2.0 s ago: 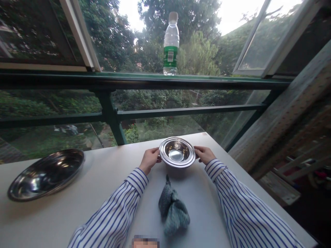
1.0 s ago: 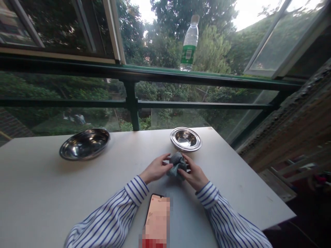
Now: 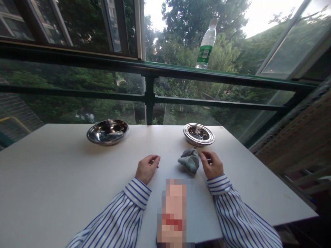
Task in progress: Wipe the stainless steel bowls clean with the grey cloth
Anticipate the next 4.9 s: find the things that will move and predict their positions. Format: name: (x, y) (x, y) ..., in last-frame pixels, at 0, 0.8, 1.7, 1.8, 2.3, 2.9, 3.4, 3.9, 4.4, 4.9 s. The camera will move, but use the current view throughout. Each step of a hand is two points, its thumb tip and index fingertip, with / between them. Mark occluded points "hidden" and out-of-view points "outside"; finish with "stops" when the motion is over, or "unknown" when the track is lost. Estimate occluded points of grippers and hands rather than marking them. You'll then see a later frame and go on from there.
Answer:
stainless steel bowl with dimpled base: (108, 132) (108, 132) (112, 134) (113, 136) (114, 137) (115, 135) (114, 136) (117, 133) (119, 127) (152, 142)
left hand: (161, 158)/(161, 159) (129, 153)/(130, 152) (95, 146)/(96, 141) (96, 146)/(97, 142) (104, 148)/(104, 147) (102, 146)/(104, 146) (104, 143)/(104, 142) (101, 143)/(101, 139) (98, 142)/(99, 136) (133, 145)/(134, 141)
right hand: (201, 154)/(201, 153) (193, 154)/(191, 153) (127, 133)/(129, 134) (128, 135)/(130, 135) (117, 146)/(118, 148) (111, 148)/(115, 150) (121, 134)/(123, 136) (133, 127)/(135, 126) (142, 123)/(141, 127) (172, 143)/(170, 148)

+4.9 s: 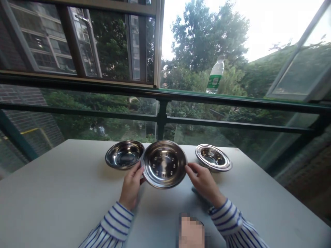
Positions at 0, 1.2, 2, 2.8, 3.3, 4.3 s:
grey cloth: (202, 198) (204, 183) (178, 166) (172, 153) (174, 154) (173, 166)
stainless steel bowl with dimpled base: (164, 164) (167, 176) (171, 183) stops
left hand: (145, 166)/(145, 160) (151, 177)/(153, 173) (171, 156)/(173, 154) (166, 156)/(167, 148) (163, 158)/(163, 155) (169, 154)/(168, 152)
right hand: (185, 167)/(183, 171) (204, 180)/(199, 175) (181, 154)/(176, 144) (181, 156)/(180, 146) (183, 152)/(180, 149) (175, 161)/(173, 153)

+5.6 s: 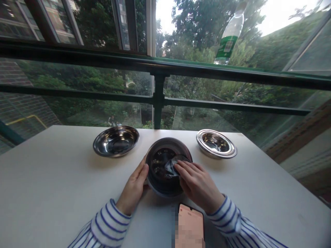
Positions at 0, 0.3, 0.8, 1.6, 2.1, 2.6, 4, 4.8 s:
grey cloth: (175, 166) (175, 166) (159, 179) (157, 175) (160, 177) (160, 177) (163, 178) (158, 178)
right hand: (182, 177)/(173, 166) (178, 180)/(172, 167) (167, 193)/(157, 179) (159, 193)/(153, 177) (162, 194)/(158, 182) (164, 194)/(160, 182) (165, 194)/(156, 180) (165, 193)/(155, 178)

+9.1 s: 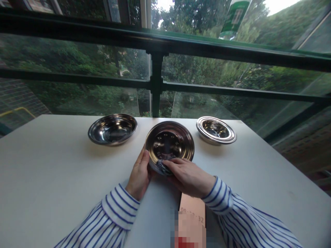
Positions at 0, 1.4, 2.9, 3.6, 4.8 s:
grey cloth: (163, 166) (156, 165) (163, 166) (157, 165) (167, 166)

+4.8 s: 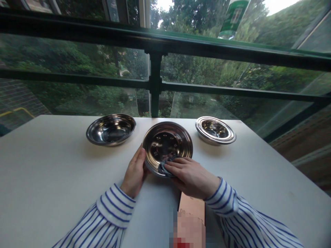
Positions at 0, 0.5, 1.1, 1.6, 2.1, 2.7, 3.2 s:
grey cloth: (165, 167) (163, 167) (158, 166) (161, 165) (163, 167) stops
right hand: (172, 178)/(162, 168) (168, 180)/(160, 167) (164, 179)/(155, 167) (167, 177)/(157, 168) (170, 176)/(160, 169) stops

